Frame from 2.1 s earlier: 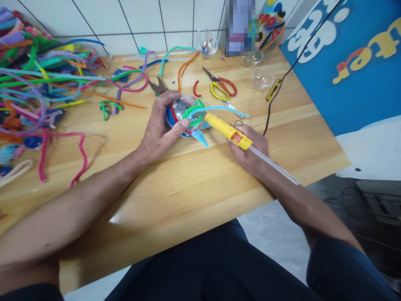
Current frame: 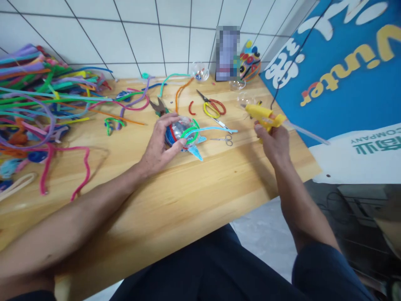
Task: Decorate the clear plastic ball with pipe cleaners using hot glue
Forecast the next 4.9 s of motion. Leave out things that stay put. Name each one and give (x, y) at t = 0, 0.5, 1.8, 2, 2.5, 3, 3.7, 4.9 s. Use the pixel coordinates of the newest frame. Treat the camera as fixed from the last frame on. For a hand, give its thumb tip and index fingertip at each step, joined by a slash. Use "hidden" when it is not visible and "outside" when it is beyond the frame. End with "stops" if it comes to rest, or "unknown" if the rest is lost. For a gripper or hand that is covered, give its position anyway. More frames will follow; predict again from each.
yellow hot glue gun: (264, 116) (253, 126) stops
light blue pipe cleaner: (212, 129) (213, 133) (206, 135) (207, 136) (207, 137) (207, 139) (205, 137) hidden
left hand: (186, 143)/(180, 120) (186, 142)/(180, 124) (185, 141)/(180, 124) (187, 142)/(181, 124) (188, 141)/(187, 124) stops
right hand: (255, 124)/(255, 125) (249, 136)/(253, 137) (194, 133)/(198, 136) (194, 133)/(198, 137) (193, 135)/(196, 139) (194, 142)/(194, 143) (193, 139)/(195, 140) (194, 138)/(199, 139)

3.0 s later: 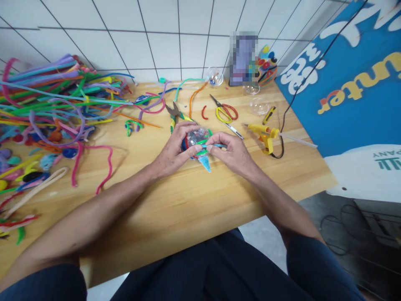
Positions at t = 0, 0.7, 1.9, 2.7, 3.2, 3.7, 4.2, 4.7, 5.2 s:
light blue pipe cleaner: (219, 145) (217, 143) hidden (219, 147) (219, 149) (217, 150) (217, 151) (205, 154) (206, 150)
left hand: (201, 149)/(202, 130) (201, 149)/(202, 131) (201, 147)/(199, 131) (199, 153)/(201, 132) (202, 153)/(198, 135) (201, 153)/(196, 136) (198, 153)/(197, 136) (198, 147)/(191, 130) (200, 146)/(192, 128)
right hand: (207, 147)/(207, 148) (206, 145)/(208, 145) (207, 143)/(212, 145) (209, 146)/(212, 148) (209, 149)/(213, 150) (208, 151)/(211, 152) (209, 152)/(210, 153) (207, 153)/(203, 157) (209, 153)/(204, 150)

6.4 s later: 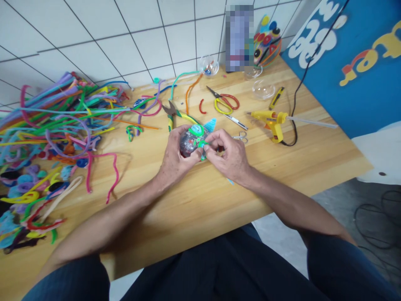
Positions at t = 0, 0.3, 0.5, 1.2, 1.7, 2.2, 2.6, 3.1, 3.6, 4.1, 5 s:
left hand: (203, 149)/(191, 129) (204, 150)/(193, 130) (205, 151)/(193, 130) (205, 147)/(193, 130) (201, 147)/(195, 128) (194, 145)/(187, 130) (193, 145)/(186, 128) unknown
right hand: (205, 148)/(206, 145) (208, 148)/(207, 144) (208, 149)/(208, 145) (208, 148)/(207, 145) (207, 150)/(205, 146) (206, 152)/(201, 154) (204, 153)/(199, 151) stops

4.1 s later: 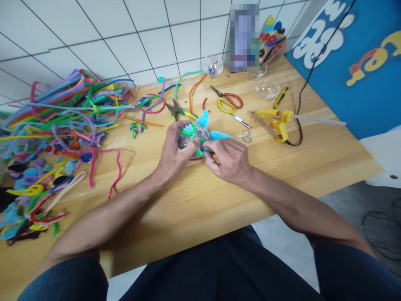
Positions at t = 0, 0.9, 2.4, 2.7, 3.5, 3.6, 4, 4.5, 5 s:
right hand: (206, 150)/(202, 149) (209, 150)/(201, 150) (216, 142)/(205, 142) stops

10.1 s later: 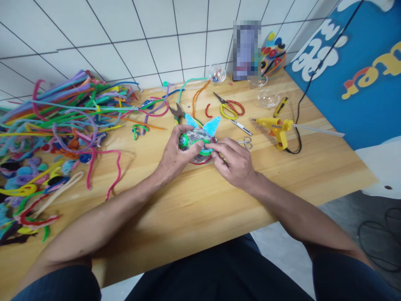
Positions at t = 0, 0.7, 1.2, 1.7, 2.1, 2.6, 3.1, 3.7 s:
right hand: (215, 152)/(202, 147) (215, 150)/(209, 152) (215, 151)/(207, 153) (216, 149)/(209, 152) (215, 150)/(207, 153) (214, 152)/(204, 153) (219, 147)/(210, 150) (216, 150)/(208, 155)

